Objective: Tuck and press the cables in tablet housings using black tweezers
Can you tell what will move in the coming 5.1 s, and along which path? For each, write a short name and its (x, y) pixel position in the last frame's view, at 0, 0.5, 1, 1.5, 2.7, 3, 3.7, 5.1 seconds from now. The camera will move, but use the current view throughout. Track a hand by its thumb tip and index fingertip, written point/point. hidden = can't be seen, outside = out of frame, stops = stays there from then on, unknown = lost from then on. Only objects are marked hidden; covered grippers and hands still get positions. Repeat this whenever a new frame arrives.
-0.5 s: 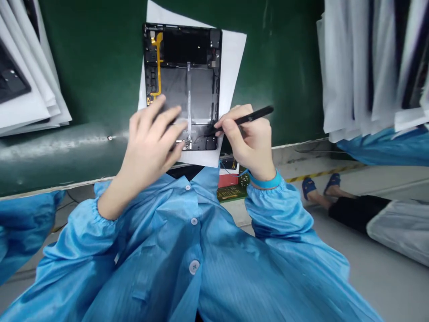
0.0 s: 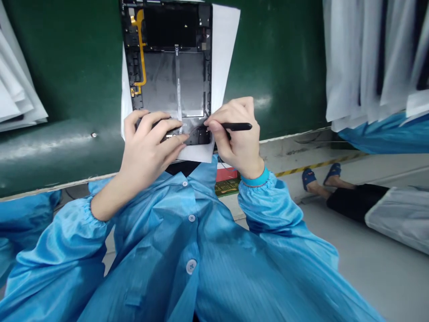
black tweezers: (229, 126) (230, 129) (220, 129) (221, 127) (222, 127) (226, 126) (218, 127) (224, 112)
left hand: (180, 143)/(187, 137) (170, 146)/(185, 139) (182, 139)/(179, 139) (176, 147)/(179, 141) (186, 150)/(181, 136) (185, 149)/(179, 137) (177, 148)/(174, 136) (173, 146)/(175, 139)
right hand: (211, 123)/(205, 130) (212, 126)/(200, 135) (203, 129)/(194, 137) (205, 127)/(194, 135) (204, 127)/(193, 136) (206, 127)/(195, 134) (198, 128)/(193, 136) (206, 115)/(200, 125)

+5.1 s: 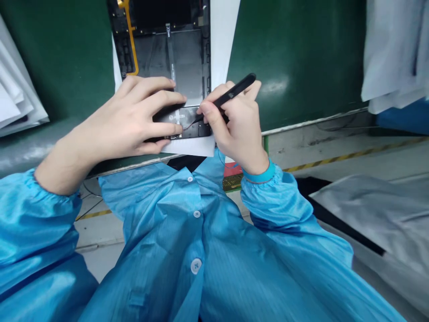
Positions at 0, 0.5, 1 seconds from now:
black tweezers: (223, 99) (231, 94) (234, 99)
left hand: (170, 140)/(174, 133) (172, 141)/(179, 135) (180, 135)/(192, 129)
right hand: (201, 104)/(198, 116) (215, 97)/(206, 111) (213, 102)/(202, 117)

